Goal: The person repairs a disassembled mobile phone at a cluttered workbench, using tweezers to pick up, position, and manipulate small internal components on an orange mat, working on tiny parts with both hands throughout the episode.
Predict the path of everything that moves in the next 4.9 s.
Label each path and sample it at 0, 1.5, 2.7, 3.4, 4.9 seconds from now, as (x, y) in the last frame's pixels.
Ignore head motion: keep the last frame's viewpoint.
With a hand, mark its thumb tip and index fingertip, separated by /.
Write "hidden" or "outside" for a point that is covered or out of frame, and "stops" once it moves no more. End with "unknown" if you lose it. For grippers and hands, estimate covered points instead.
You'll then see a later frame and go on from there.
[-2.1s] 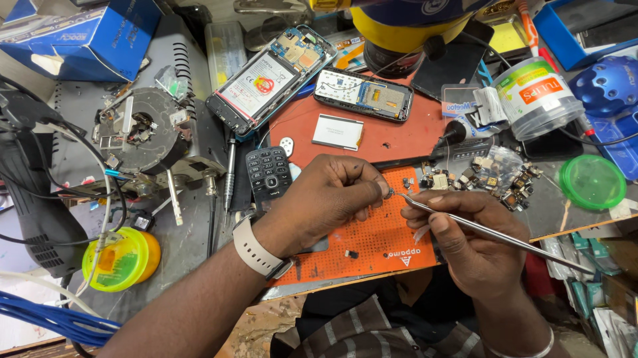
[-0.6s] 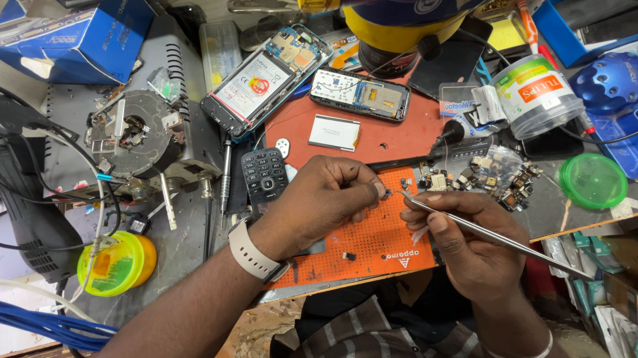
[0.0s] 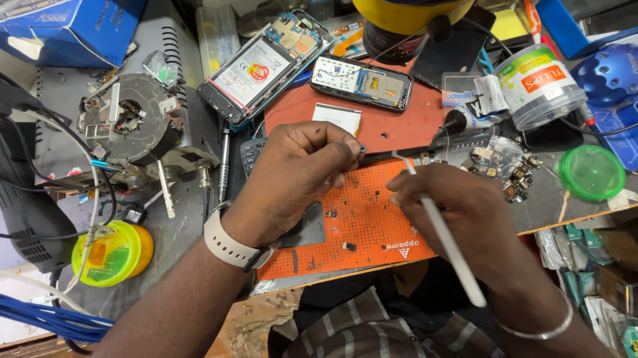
curved metal tweezers: (446, 237) (435, 215) (453, 211) (506, 227) (438, 229)
tiny metal phone connector: (362, 149) (386, 179) (389, 181) (388, 180) (392, 187)
left hand: (354, 149)/(359, 157) (381, 181)/(376, 190) (386, 186)/(379, 196) (385, 179)/(378, 193) (383, 190)/(385, 196)
right hand: (403, 203)/(404, 194) (393, 186)/(411, 185) (402, 191)/(415, 179) (456, 180)/(448, 141) (402, 190)/(415, 184)

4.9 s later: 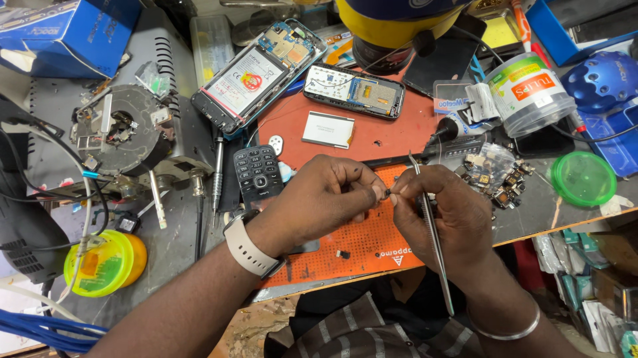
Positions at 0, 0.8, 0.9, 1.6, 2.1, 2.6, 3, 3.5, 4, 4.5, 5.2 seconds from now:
curved metal tweezers: (433, 235) (433, 236) (431, 236) (453, 229) (442, 238) (444, 242) (434, 240) (436, 242) (440, 244) (438, 240) (434, 237)
left hand: (378, 196)/(381, 202) (382, 193)/(383, 201) (382, 193)/(382, 201) (393, 200)/(393, 188) (394, 200)/(393, 191) (395, 206)/(396, 195) (393, 205)/(395, 194) (390, 200)/(391, 193) stops
right hand: (397, 196)/(410, 190) (400, 196)/(416, 191) (399, 197)/(415, 192) (408, 202)/(424, 184) (404, 197)/(422, 189) (404, 202)/(424, 185) (403, 201)/(417, 188) (402, 197)/(422, 187) (402, 201)/(421, 188) (403, 200)/(417, 188) (406, 197)/(422, 186)

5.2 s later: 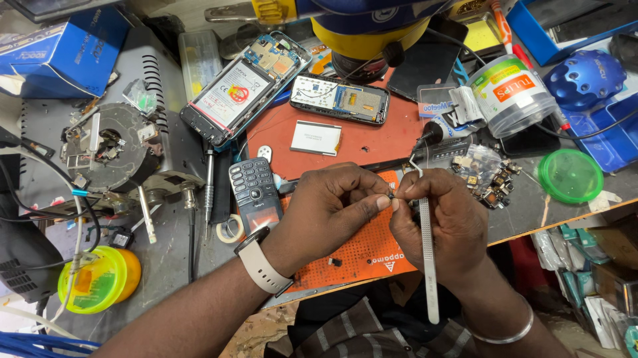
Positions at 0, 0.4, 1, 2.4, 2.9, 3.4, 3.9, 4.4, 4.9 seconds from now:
curved metal tweezers: (427, 240) (426, 240) (424, 238) (494, 280) (491, 282) (489, 285) (486, 287) (432, 253) (423, 241)
tiny metal phone connector: (391, 195) (391, 195) (390, 193) (385, 186) (374, 177) (376, 188) (377, 200) (389, 205) (386, 201)
left hand: (385, 204)/(382, 198) (386, 203)/(384, 197) (386, 201)/(386, 192) (377, 192)/(380, 188) (367, 186)/(375, 181) (366, 194)/(375, 189) (371, 206)/(380, 200) (379, 213)/(385, 205) (381, 207)/(379, 201)
right hand: (398, 200)/(412, 189) (396, 199)/(413, 187) (396, 197)/(409, 186) (449, 260)/(468, 247) (474, 294)/(481, 284) (497, 304)/(502, 296) (438, 222)/(445, 196) (393, 211)/(404, 199) (388, 203)/(397, 199)

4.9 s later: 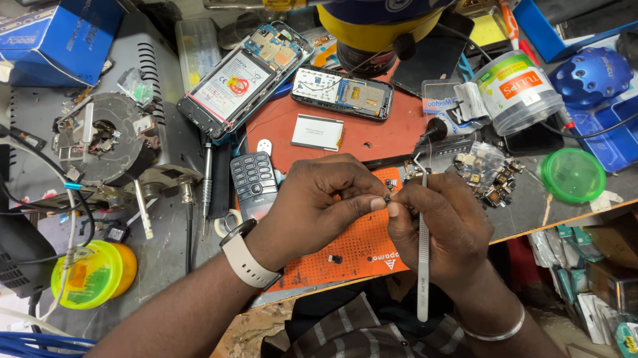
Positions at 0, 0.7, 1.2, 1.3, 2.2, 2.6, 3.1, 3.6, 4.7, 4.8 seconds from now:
curved metal tweezers: (424, 239) (426, 236) (419, 237) (419, 238) (430, 232) (417, 236) (411, 242) (413, 243) (439, 234) (439, 235)
tiny metal phone connector: (387, 198) (386, 191) (387, 197) (386, 199) (386, 184) (383, 195) (378, 206) (377, 208) (382, 187) (384, 188)
left hand: (381, 204)/(380, 197) (382, 198)/(380, 187) (381, 202)/(380, 194) (377, 203)/(379, 195) (378, 192)/(378, 184) (376, 199)/(374, 195) (372, 207)/(369, 210) (375, 212)/(369, 211) (376, 198)/(382, 199) (378, 196)/(382, 199)
right hand: (389, 200)/(399, 195) (392, 195)/(405, 185) (390, 199)/(397, 193) (390, 201)/(397, 195) (390, 189)/(400, 185) (387, 197)/(395, 192) (383, 207)/(389, 200) (383, 211)/(389, 207) (386, 198)/(395, 191) (385, 198)/(395, 192)

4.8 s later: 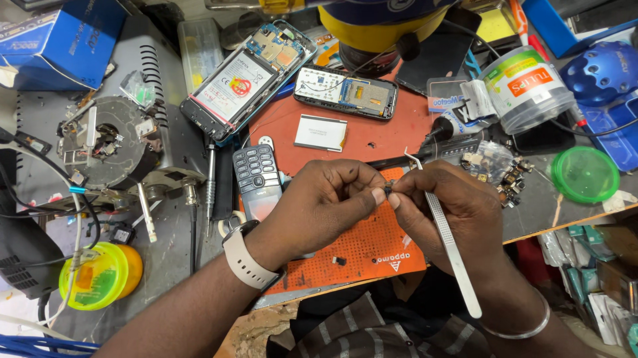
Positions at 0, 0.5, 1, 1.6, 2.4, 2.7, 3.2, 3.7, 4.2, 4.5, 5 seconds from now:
curved metal tweezers: (446, 235) (456, 233) (451, 233) (468, 247) (487, 217) (487, 214) (490, 211) (495, 207) (494, 202) (495, 198) (493, 197)
tiny metal phone connector: (389, 187) (389, 187) (389, 188) (379, 179) (382, 179) stops
left hand: (383, 196)/(387, 199) (383, 196)/(385, 205) (385, 199)/(386, 204) (374, 185)/(377, 189) (378, 183)/(379, 188) (378, 183)/(380, 187) (377, 186)/(381, 190) stops
right hand: (390, 197)/(400, 192) (399, 198)/(402, 190) (397, 198)/(398, 185) (408, 207)/(413, 189) (414, 200)/(408, 187) (414, 198)/(408, 188) (411, 200)/(406, 189) (418, 195)/(413, 184) stops

